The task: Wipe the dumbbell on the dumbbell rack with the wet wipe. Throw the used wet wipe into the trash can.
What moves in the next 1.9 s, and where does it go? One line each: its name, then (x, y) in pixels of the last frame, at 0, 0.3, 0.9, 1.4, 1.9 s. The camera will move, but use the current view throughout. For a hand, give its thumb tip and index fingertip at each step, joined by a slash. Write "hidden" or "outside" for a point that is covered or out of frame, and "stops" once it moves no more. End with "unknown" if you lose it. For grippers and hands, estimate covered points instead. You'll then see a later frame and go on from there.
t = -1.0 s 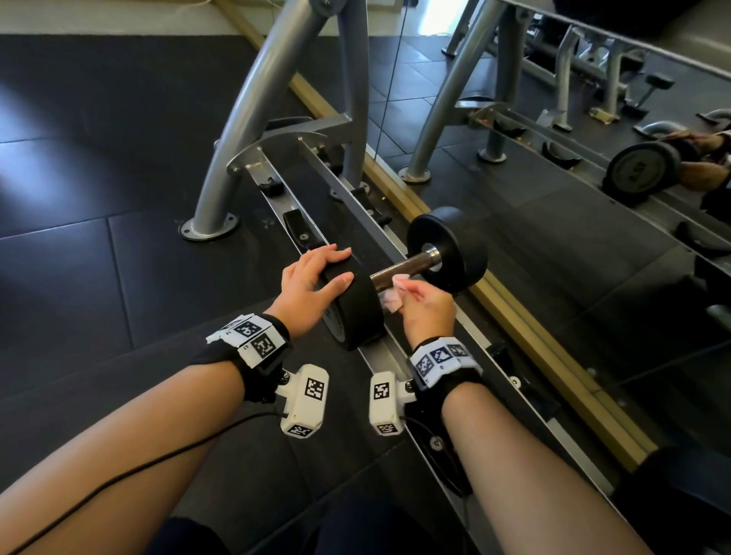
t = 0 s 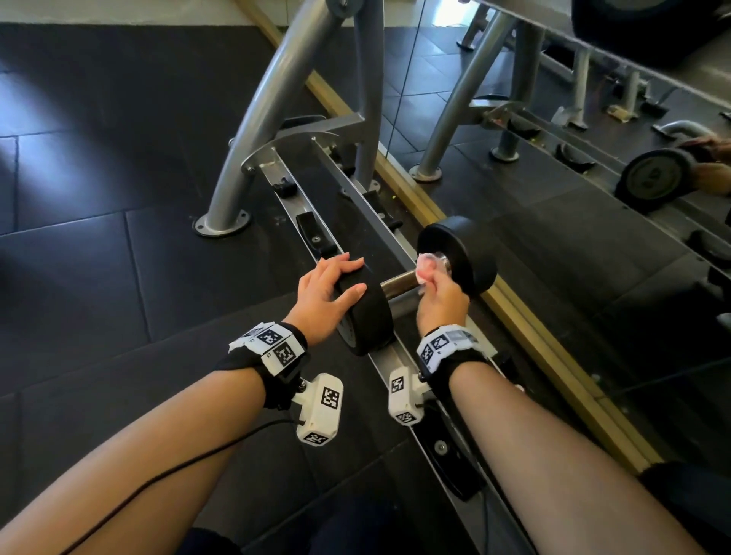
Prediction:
pink wet wipe: (427, 268) (392, 298) hidden hidden hidden
right hand: (428, 275)/(423, 272) (394, 282)/(385, 292) unknown

